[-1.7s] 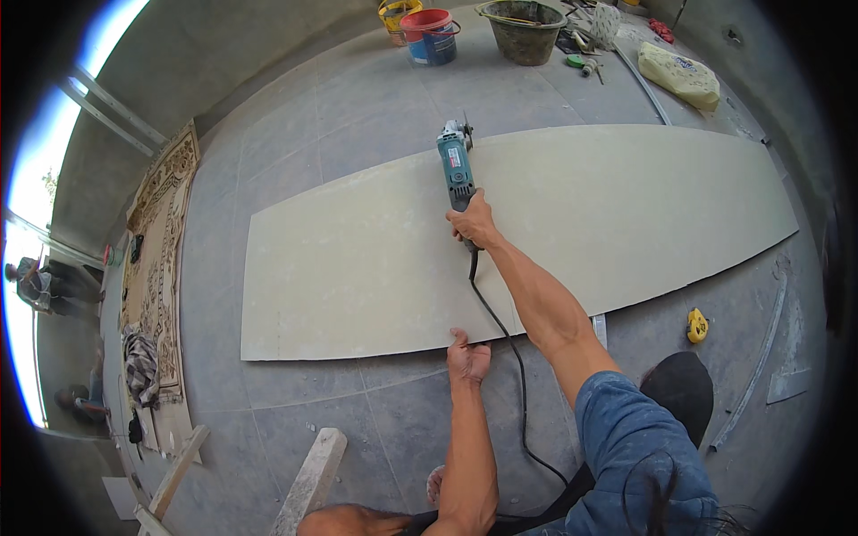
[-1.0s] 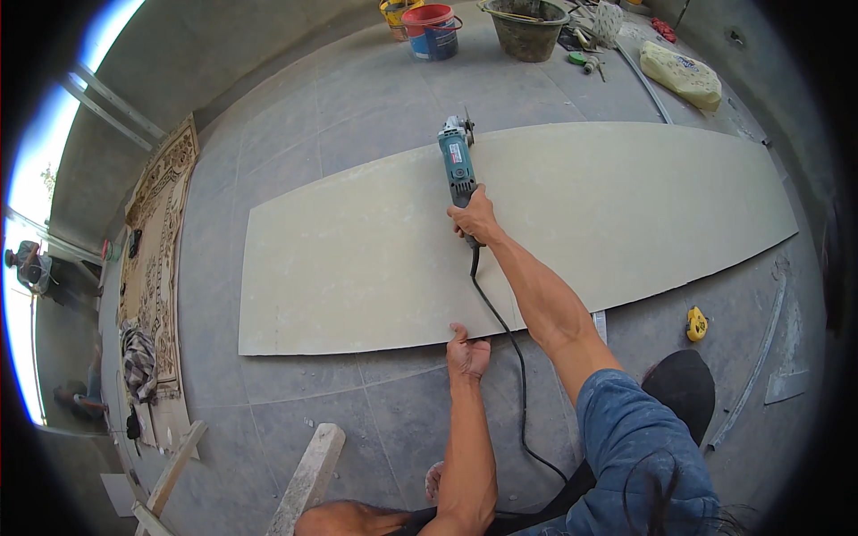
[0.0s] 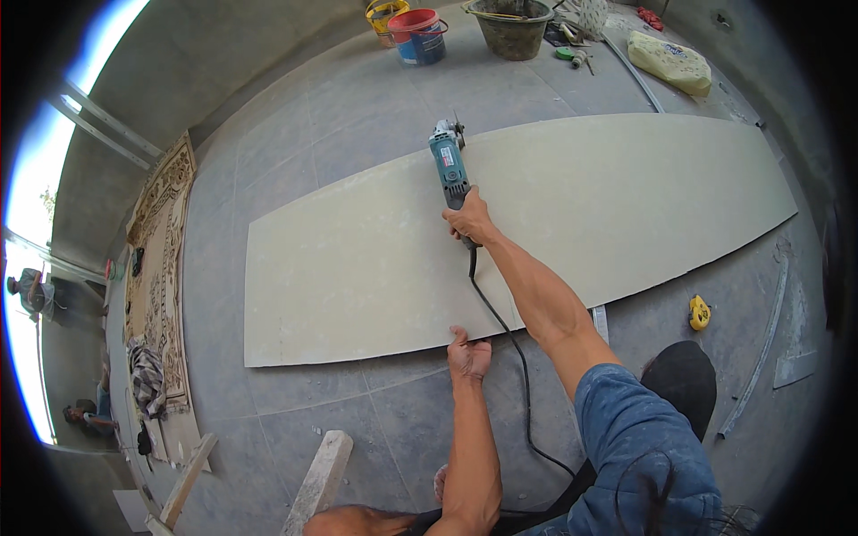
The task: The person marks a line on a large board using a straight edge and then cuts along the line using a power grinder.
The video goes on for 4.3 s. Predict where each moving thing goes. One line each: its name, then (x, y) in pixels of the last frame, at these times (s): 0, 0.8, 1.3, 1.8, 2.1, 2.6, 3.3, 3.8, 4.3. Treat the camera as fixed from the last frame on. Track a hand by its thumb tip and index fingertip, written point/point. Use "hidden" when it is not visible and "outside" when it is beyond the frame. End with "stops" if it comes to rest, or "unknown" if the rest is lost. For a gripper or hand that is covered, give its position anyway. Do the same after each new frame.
teal angle grinder: (452, 169) (452, 171) (452, 170) (454, 173) (452, 175) (454, 176) (454, 179) (453, 183) (452, 186)
right hand: (446, 211)/(468, 197) (447, 213)/(469, 198) (447, 214)/(470, 199) (449, 217)/(473, 199) (448, 217)/(472, 201) (449, 218)/(476, 199) (451, 223)/(476, 205) (451, 227)/(476, 209) (451, 231)/(479, 209)

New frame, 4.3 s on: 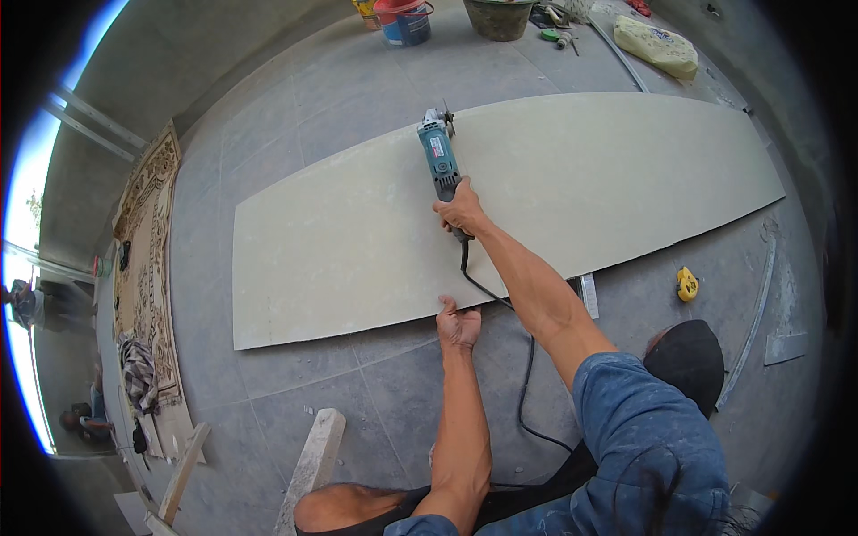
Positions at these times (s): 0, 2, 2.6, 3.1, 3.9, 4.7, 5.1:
teal angle grinder: (440, 159) (441, 168) (443, 172) (440, 178) (461, 186) (450, 192) (455, 194)
large pale board: (491, 198) (494, 196) (497, 196) (493, 199) (511, 199) (498, 199) (503, 201)
right hand: (439, 203)/(466, 182) (438, 214)/(463, 197) (440, 221)/(464, 202) (441, 228)/(464, 208) (445, 238)/(469, 216) (447, 243)/(471, 224) (449, 247)/(474, 226)

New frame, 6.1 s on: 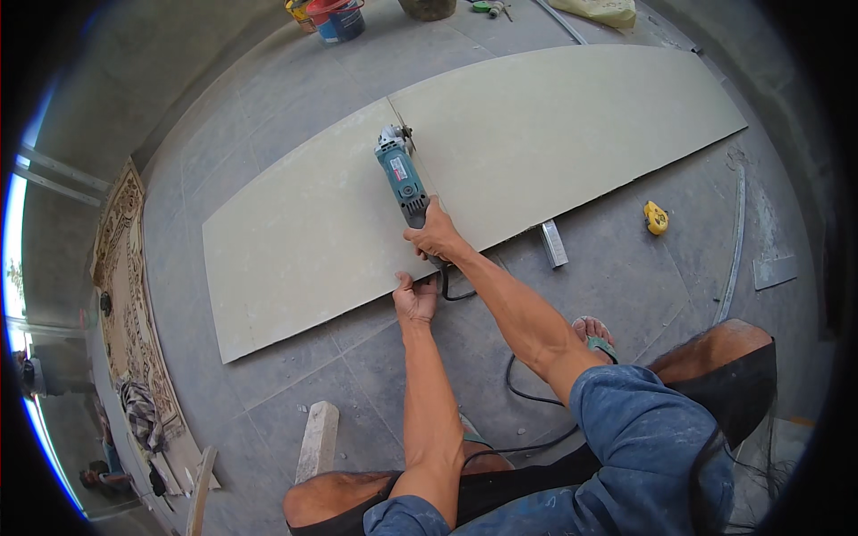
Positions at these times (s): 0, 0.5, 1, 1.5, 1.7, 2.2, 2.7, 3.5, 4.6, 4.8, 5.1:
teal angle grinder: (404, 180) (401, 183) (405, 186) (407, 191) (407, 191) (403, 195) (408, 201) (409, 209) (420, 224) stops
right hand: (407, 232)/(428, 208) (409, 236)/(429, 211) (410, 241)/(430, 213) (413, 246)/(433, 217) (413, 249)/(434, 218) (416, 253)/(435, 222) (418, 258)/(437, 228) (420, 267)/(437, 238) (427, 284)/(448, 250) (427, 286)/(450, 252) (429, 291)/(453, 255)

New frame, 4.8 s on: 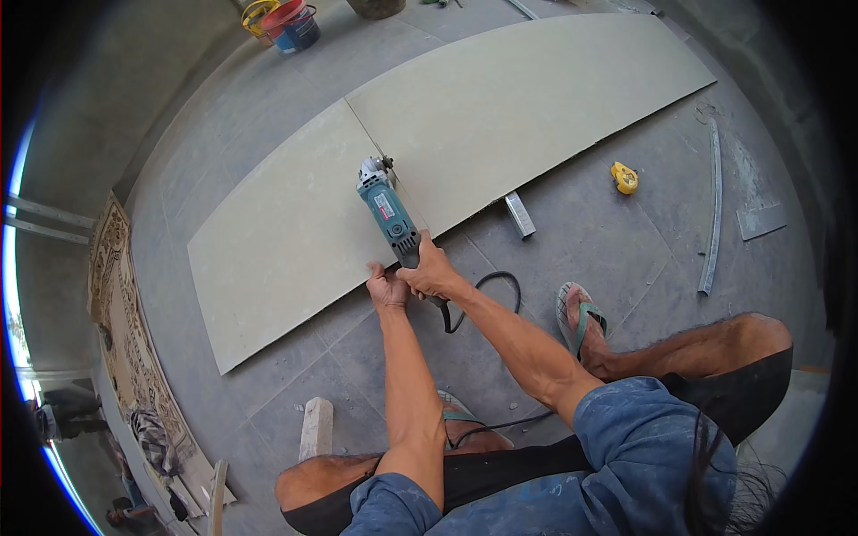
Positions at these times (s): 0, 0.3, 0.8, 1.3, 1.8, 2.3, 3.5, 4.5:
teal angle grinder: (389, 214) (390, 218) (397, 225) (396, 231) (399, 238) (404, 245) (411, 256) (417, 266)
right hand: (401, 272)/(421, 237) (403, 276)/(424, 239) (408, 285)/(424, 248) (411, 290)/(425, 257) (414, 299)/(428, 265) (418, 305)/(430, 270) (427, 318)/(438, 283) (432, 328)/(444, 293)

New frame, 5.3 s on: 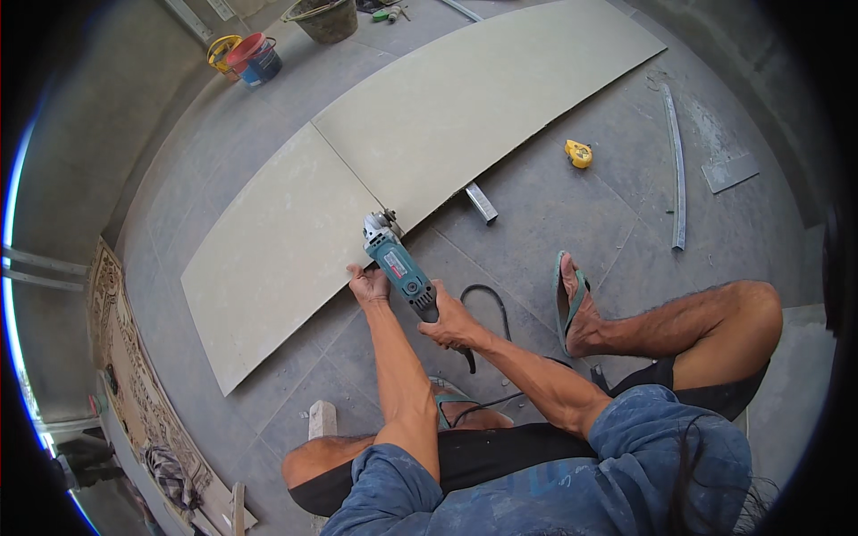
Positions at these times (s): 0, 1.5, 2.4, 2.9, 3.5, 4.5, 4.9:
teal angle grinder: (401, 269) (409, 272) (410, 278) (408, 270) (445, 133) (484, 87) (432, 164)
large pale board: (381, 162) (390, 163) hidden hidden (402, 149) (388, 156) (388, 156)
right hand: (423, 323)/(431, 291) (429, 328)/(437, 293) (432, 331)/(437, 296) (429, 326)/(433, 290) (450, 209)/(467, 172) (538, 134)/(528, 95) (504, 189)/(503, 168)

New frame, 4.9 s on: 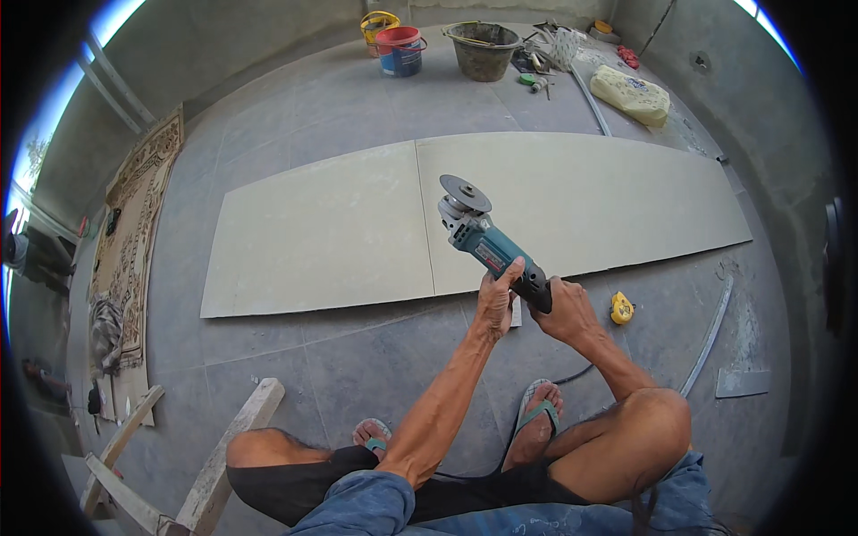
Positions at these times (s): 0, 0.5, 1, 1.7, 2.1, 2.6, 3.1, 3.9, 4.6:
teal angle grinder: (492, 248) (559, 253) (669, 292) (680, 323) (680, 322) (685, 300) (533, 191) (376, 168) (400, 151)
left hand: (518, 259)/(521, 259) (574, 275)/(568, 270) (437, 233)/(418, 223) (307, 323)/(288, 325) (323, 325)/(305, 329) (414, 287)/(388, 288) (518, 184)/(534, 216) (386, 164)/(388, 173) (402, 155)/(403, 161)
right hand: (540, 306)/(550, 286) (561, 318)/(576, 278) (643, 327)/(666, 313) (662, 342)/(686, 336) (659, 343)/(681, 337) (661, 326)/(676, 320) (542, 261)/(554, 228) (377, 220)/(394, 221) (389, 186)/(398, 199)

